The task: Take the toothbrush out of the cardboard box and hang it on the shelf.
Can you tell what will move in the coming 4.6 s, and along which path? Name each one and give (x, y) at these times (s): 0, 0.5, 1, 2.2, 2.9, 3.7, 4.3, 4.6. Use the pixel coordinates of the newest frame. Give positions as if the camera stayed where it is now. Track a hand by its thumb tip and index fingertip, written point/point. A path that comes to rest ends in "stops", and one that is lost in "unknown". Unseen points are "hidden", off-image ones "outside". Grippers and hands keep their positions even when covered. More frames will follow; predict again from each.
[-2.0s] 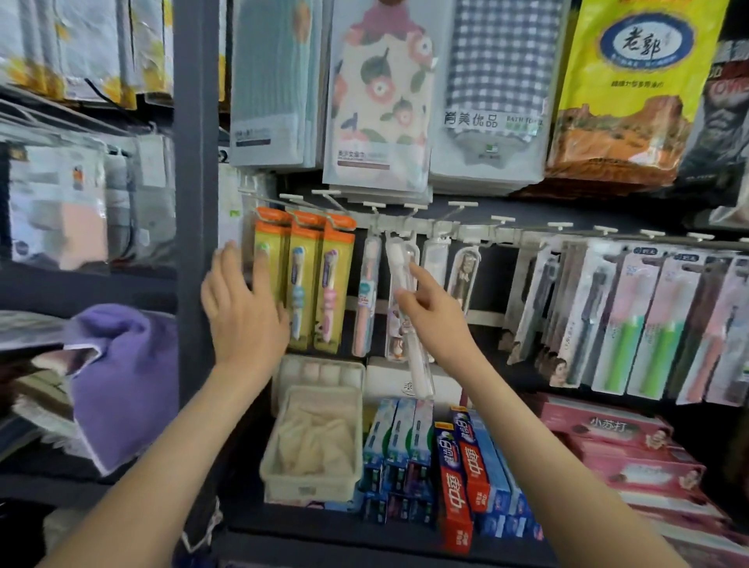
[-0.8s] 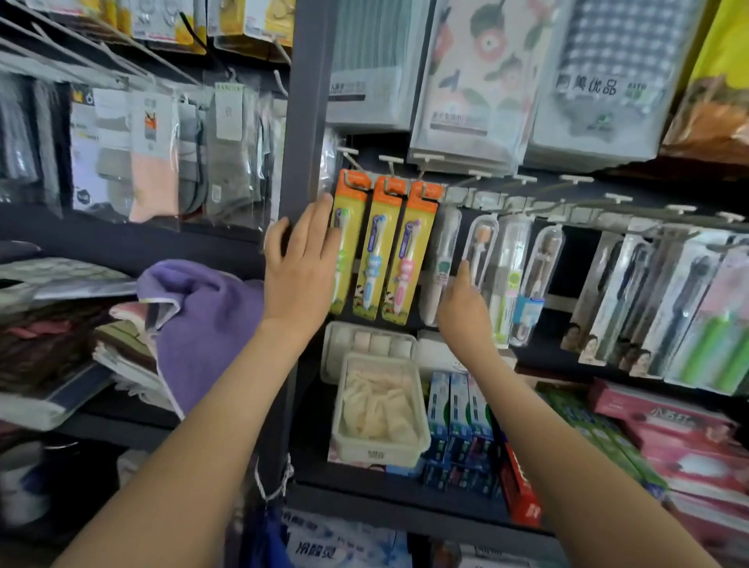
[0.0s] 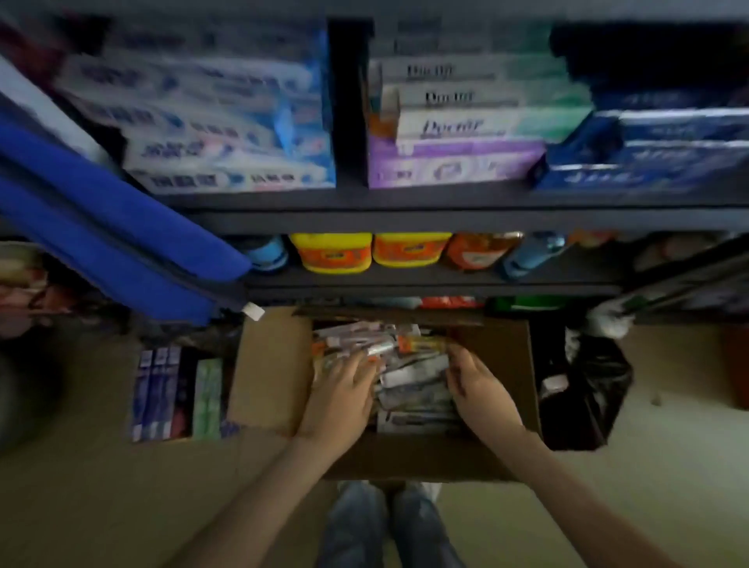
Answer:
gray toothbrush on white card: hidden (403, 422) (400, 416) (454, 347) hidden hidden hidden hidden
left hand: (368, 391)/(379, 362) (365, 415)/(370, 385) (370, 408)/(373, 379) (441, 363)/(445, 348) unknown
right hand: (447, 371)/(448, 340) (413, 421)/(405, 387) (412, 414)/(403, 390) (427, 341)/(442, 303) unknown

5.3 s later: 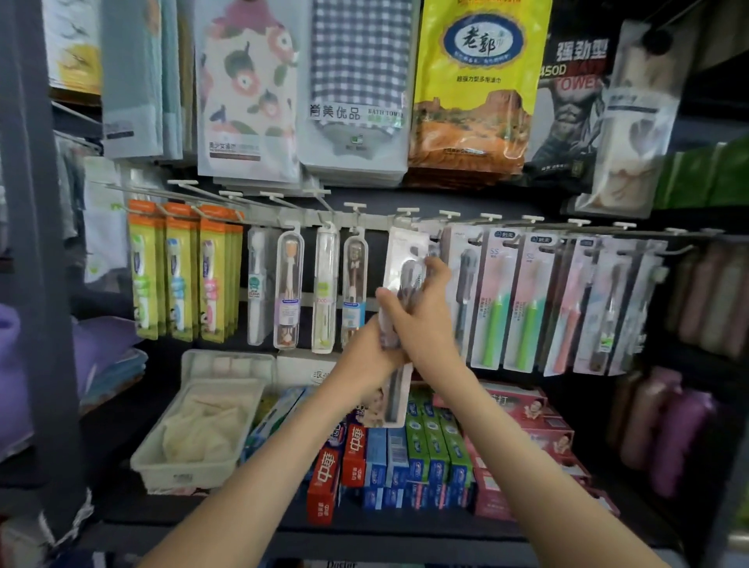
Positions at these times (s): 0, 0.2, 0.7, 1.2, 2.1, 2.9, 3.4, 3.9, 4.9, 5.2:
dark toothbrush on white card: (396, 326) (424, 328) (426, 290) (424, 291) hidden hidden hidden hidden (425, 286) (425, 286)
gold toothbrush in white case: hidden hidden hidden hidden hidden hidden outside outside outside (216, 497)
cream toothbrush in clear tube: hidden hidden hidden hidden hidden hidden hidden hidden (202, 559) (174, 481)
left hand: (415, 345)/(418, 320) (445, 350)/(429, 315) (390, 267)/(386, 211) (395, 263)/(412, 213) outside outside outside outside outside (195, 531)/(201, 497)
right hand: (379, 289)/(419, 256) (399, 291)/(431, 257) (417, 276)/(439, 240) (409, 284)/(441, 250) outside outside outside outside (226, 558)/(266, 520) (190, 473)/(230, 451)

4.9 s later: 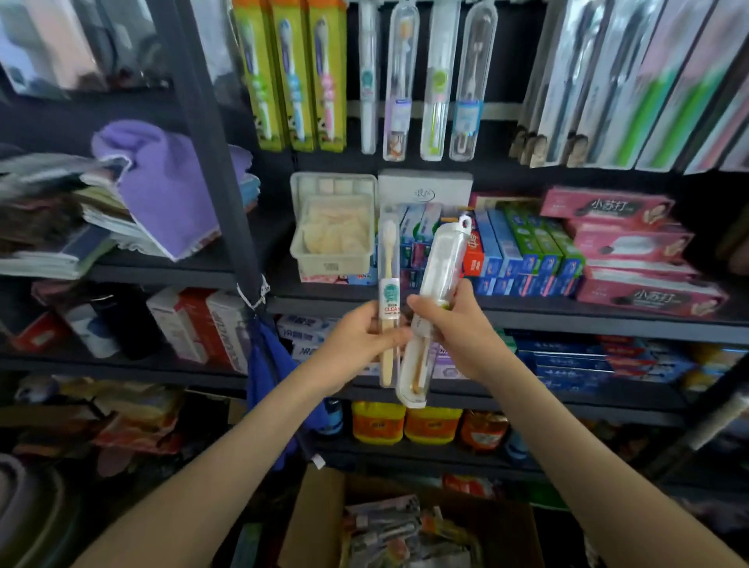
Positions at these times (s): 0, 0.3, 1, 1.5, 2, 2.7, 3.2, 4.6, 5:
gold toothbrush in white case: (433, 312) (395, 262) (486, 147) (459, 130) (418, 139) (489, 109) (512, 96) (446, 84) (439, 86)
cream toothbrush in clear tube: (389, 300) (355, 249) (356, 140) (383, 104) (382, 110) (366, 85) (354, 69) (351, 93) (321, 98)
left hand: (410, 331)/(409, 313) (382, 281)/(378, 262) (372, 146)/(375, 148) (408, 118)/(409, 116) (411, 133)/(410, 119) (391, 100)/(390, 91) (379, 80)/(380, 75) (374, 116)/(375, 109) (343, 123)/(343, 116)
right hand: (408, 299)/(426, 282) (372, 239)/(390, 231) (471, 100)/(483, 89) (448, 92)/(454, 77) (412, 106)/(418, 97) (487, 75)/(498, 61) (504, 59)/(504, 41) (438, 49)/outside (435, 63)/(463, 15)

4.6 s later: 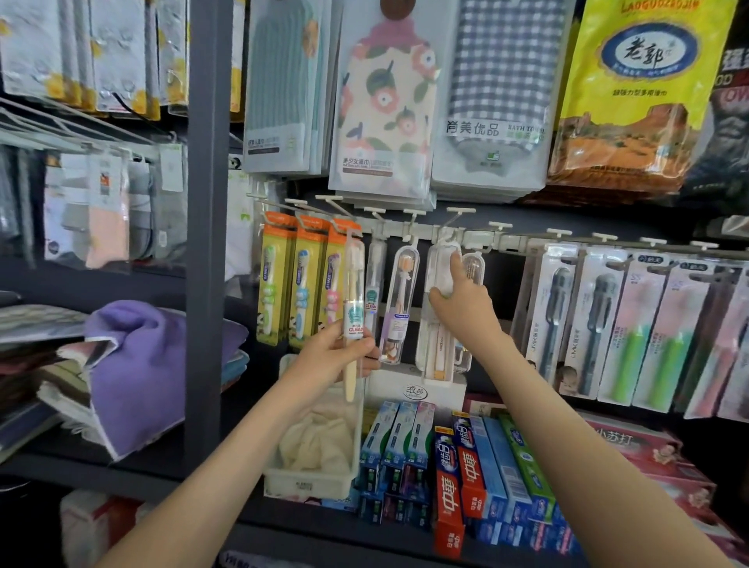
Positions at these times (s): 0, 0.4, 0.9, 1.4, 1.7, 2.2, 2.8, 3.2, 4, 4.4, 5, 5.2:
gold toothbrush in white case: (441, 310) (435, 307) (435, 293) stops
cream toothbrush in clear tube: (353, 319) (324, 321) (364, 321) (368, 311) (357, 304) (361, 300) (368, 292) stops
left hand: (372, 342)/(374, 335) (341, 347)/(342, 338) (371, 336)/(368, 336) (252, 288)/(255, 254) (246, 283)/(257, 265) (243, 276)/(253, 268) (281, 362)/(287, 350) outside/(374, 542) outside outside outside outside
right hand: (435, 287)/(456, 248) (432, 294)/(456, 261) (362, 283)/(392, 238) (370, 269)/(395, 228) (359, 265)/(384, 223) (365, 281)/(388, 235) (359, 358)/(383, 311) (361, 558)/(364, 508) outside outside outside outside

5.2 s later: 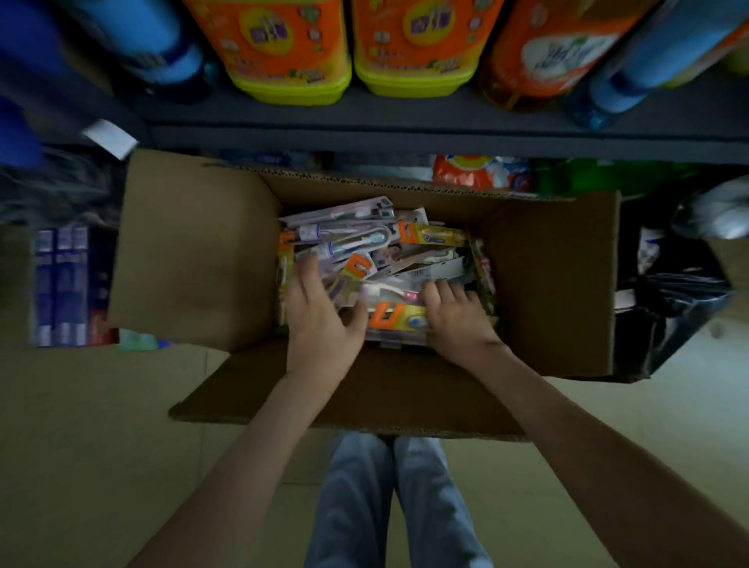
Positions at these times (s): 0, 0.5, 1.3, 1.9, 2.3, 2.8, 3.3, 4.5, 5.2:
blue children's toothbrush in yellow pack: (421, 319) (403, 303) (455, 250) hidden hidden hidden hidden hidden hidden
pink children's toothbrush in yellow pack: (392, 292) (369, 259) (332, 9) hidden hidden hidden hidden hidden hidden
left hand: (368, 291)/(316, 244) (391, 299)/(383, 285) (368, 226)/(389, 220) unknown
right hand: (425, 330)/(422, 287) (396, 326)/(403, 294) (371, 252)/(406, 149) unknown

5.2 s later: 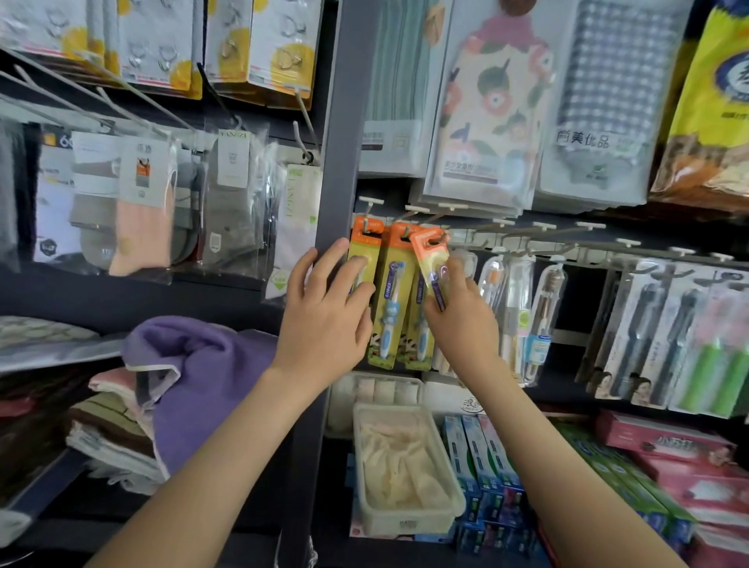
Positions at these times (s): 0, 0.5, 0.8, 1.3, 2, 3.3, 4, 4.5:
pink children's toothbrush in yellow pack: (438, 287) (422, 296) (432, 300) stops
teal toothbrush in clear tube: hidden hidden hidden hidden outside outside outside (625, 409)
green toothbrush in white case: hidden hidden hidden hidden outside outside (530, 548) (493, 390)
left hand: (360, 302)/(359, 288) (353, 302)/(357, 288) (379, 407)/(383, 382) outside outside outside outside/(578, 552) (554, 387)/(512, 363)
right hand: (431, 295)/(453, 252) (414, 304)/(445, 274) (438, 390)/(464, 346) outside outside outside (636, 566)/(604, 549) (607, 385)/(611, 381)

